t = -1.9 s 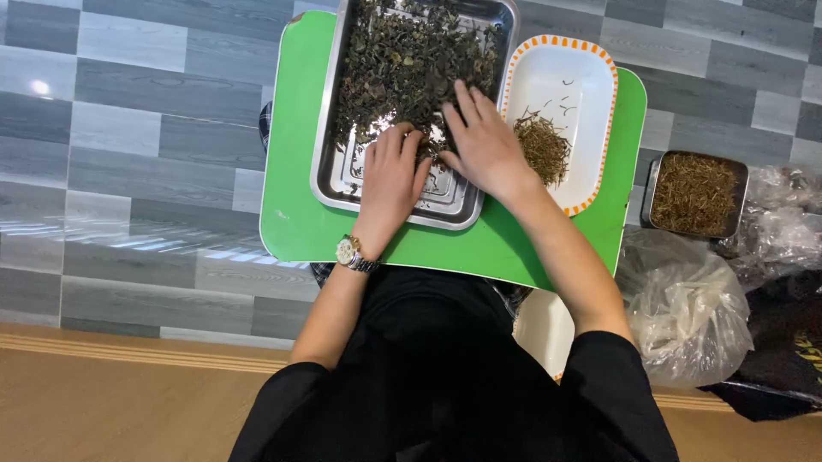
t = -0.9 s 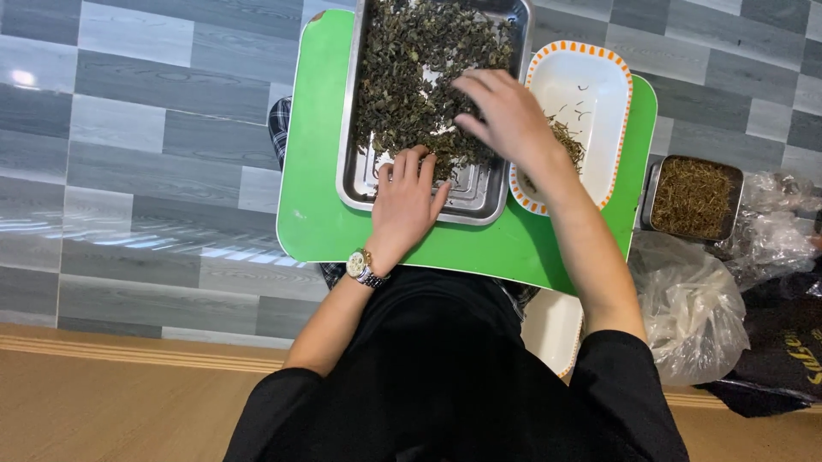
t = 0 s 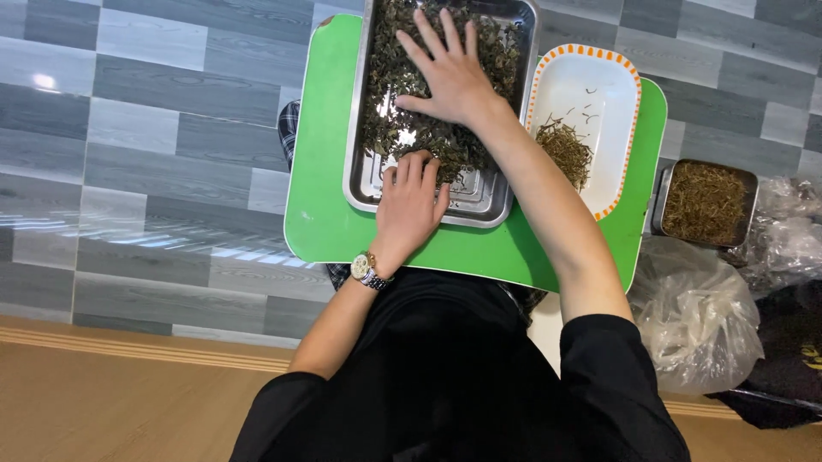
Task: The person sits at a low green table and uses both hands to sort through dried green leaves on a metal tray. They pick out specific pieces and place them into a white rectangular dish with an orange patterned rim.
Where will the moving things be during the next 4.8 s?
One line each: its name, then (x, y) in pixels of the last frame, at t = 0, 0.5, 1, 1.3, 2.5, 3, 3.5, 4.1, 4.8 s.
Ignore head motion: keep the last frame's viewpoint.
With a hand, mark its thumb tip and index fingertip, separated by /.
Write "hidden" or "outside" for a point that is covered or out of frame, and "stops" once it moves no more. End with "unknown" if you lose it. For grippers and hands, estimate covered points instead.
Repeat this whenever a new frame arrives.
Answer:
pile of dried green leaves: (439, 85) (431, 109) (422, 114) (428, 109) (438, 103) stops
right hand: (393, 104)/(398, 31) (442, 114)/(450, 38) (444, 122)/(430, 94) (434, 156)/(425, 109) (473, 134)/(474, 123) (470, 149)/(471, 136) (465, 144)/(471, 136) (455, 151)/(460, 147) (446, 156)/(452, 151)

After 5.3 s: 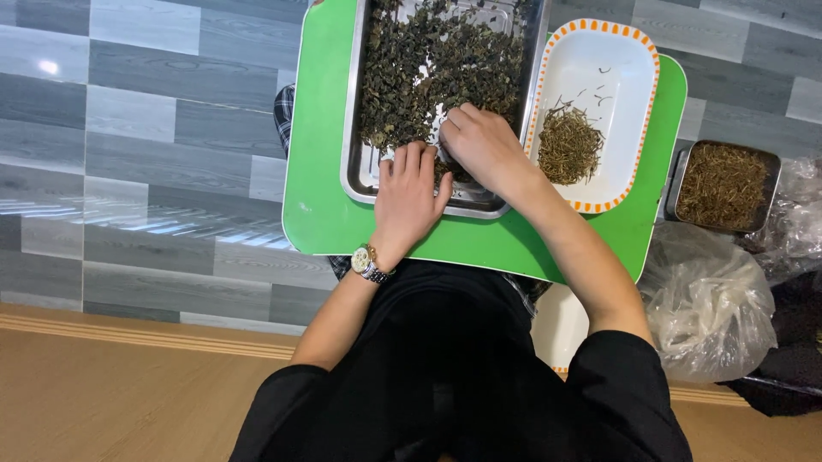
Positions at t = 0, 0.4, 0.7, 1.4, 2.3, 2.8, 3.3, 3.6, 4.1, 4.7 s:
right hand: (445, 136)/(455, 139) (452, 140)/(461, 139) (441, 147)/(451, 142) (480, 125)/(480, 126) (450, 128)/(452, 118) (443, 118)/(445, 110) (462, 117)/(463, 118) (462, 127)/(464, 131) (468, 128)/(468, 131) (568, 132)/(564, 133)

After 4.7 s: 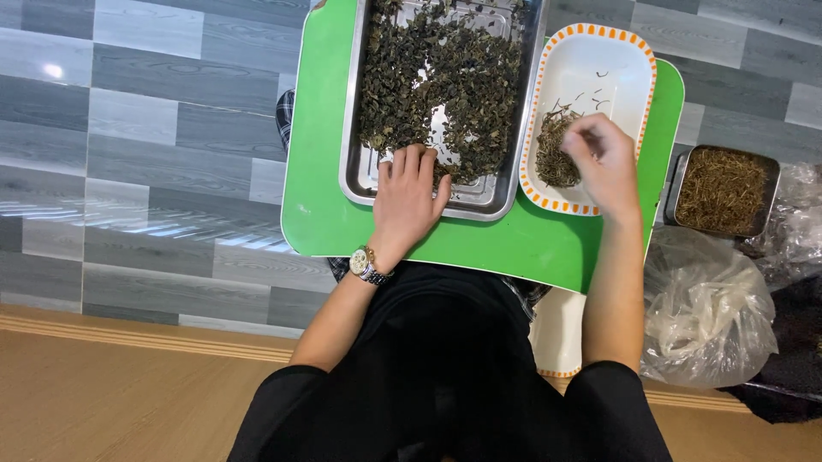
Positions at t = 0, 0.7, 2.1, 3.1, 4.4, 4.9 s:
pile of dried green leaves: (439, 85) (446, 90) (448, 91) (469, 90) (449, 103) (450, 104)
left hand: (447, 179)/(434, 158) (421, 162)/(424, 148) (420, 144)/(426, 133) (454, 166)/(455, 118) (441, 162)/(441, 114) (447, 112)/(439, 104)
right hand: (567, 133)/(564, 134) (550, 121)/(555, 127) (548, 128)/(552, 135) (556, 130)/(561, 142) (549, 130)/(548, 136) (549, 131)/(554, 139)

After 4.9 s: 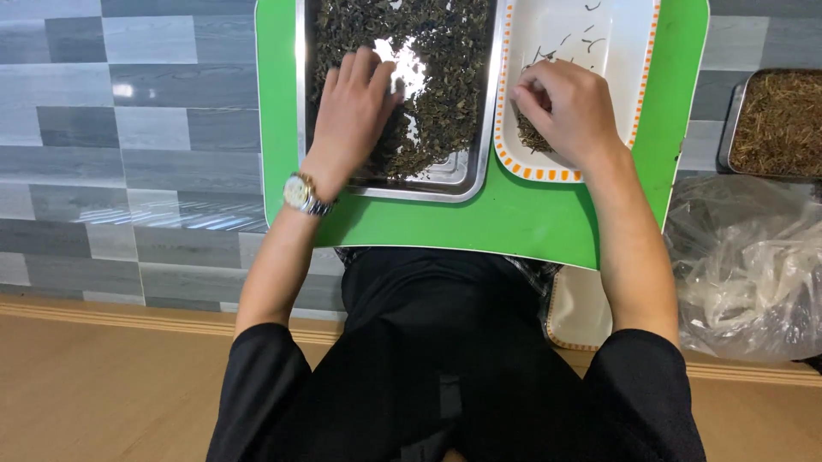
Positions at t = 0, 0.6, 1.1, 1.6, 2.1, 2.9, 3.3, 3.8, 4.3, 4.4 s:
left hand: (397, 84)/(387, 76) (392, 46)/(396, 48) (393, 74)/(398, 73) (447, 95)/(457, 80) (504, 101)/(504, 93) (378, 36)/(374, 23) (378, 36)/(381, 43) (371, 49)/(385, 41) (490, 98)/(496, 88) (512, 98)/(513, 95)

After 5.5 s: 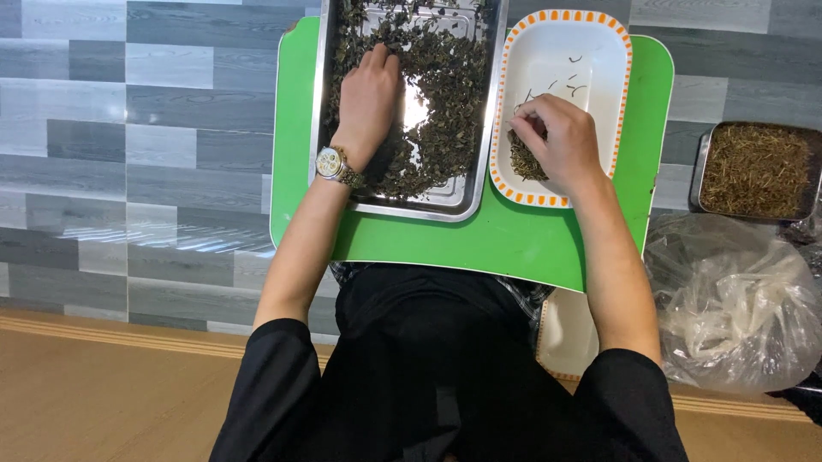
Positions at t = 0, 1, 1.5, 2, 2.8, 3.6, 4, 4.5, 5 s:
left hand: (384, 76)/(390, 76) (487, 131)/(492, 123) (505, 128)/(509, 128) (482, 101)/(480, 69) (413, 159)/(401, 106) (394, 96)/(403, 94) (407, 77)/(410, 71) (404, 57)/(399, 61) (409, 113)/(398, 96)

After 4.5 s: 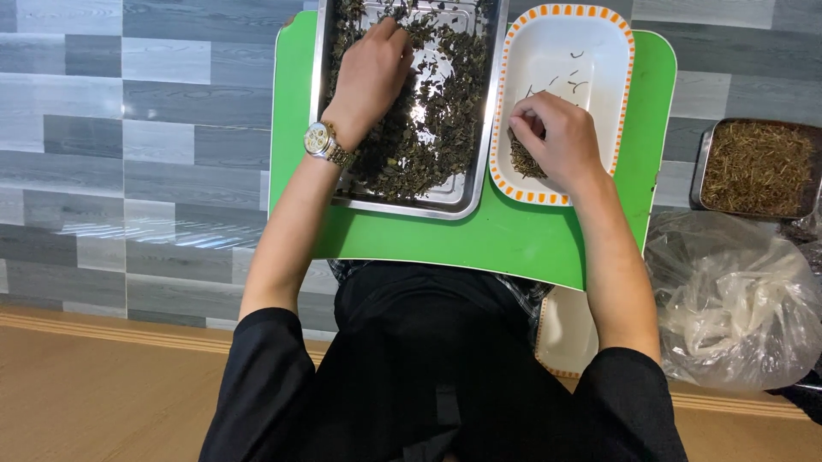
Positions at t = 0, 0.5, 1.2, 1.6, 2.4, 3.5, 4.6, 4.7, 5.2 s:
left hand: (403, 52)/(399, 56) (409, 109)/(398, 92) (431, 100)/(417, 88) (441, 69)/(437, 61) (461, 98)/(470, 94) (424, 112)/(400, 56) (350, 68)/(347, 60) (362, 74)/(352, 59) (356, 71)/(361, 52)

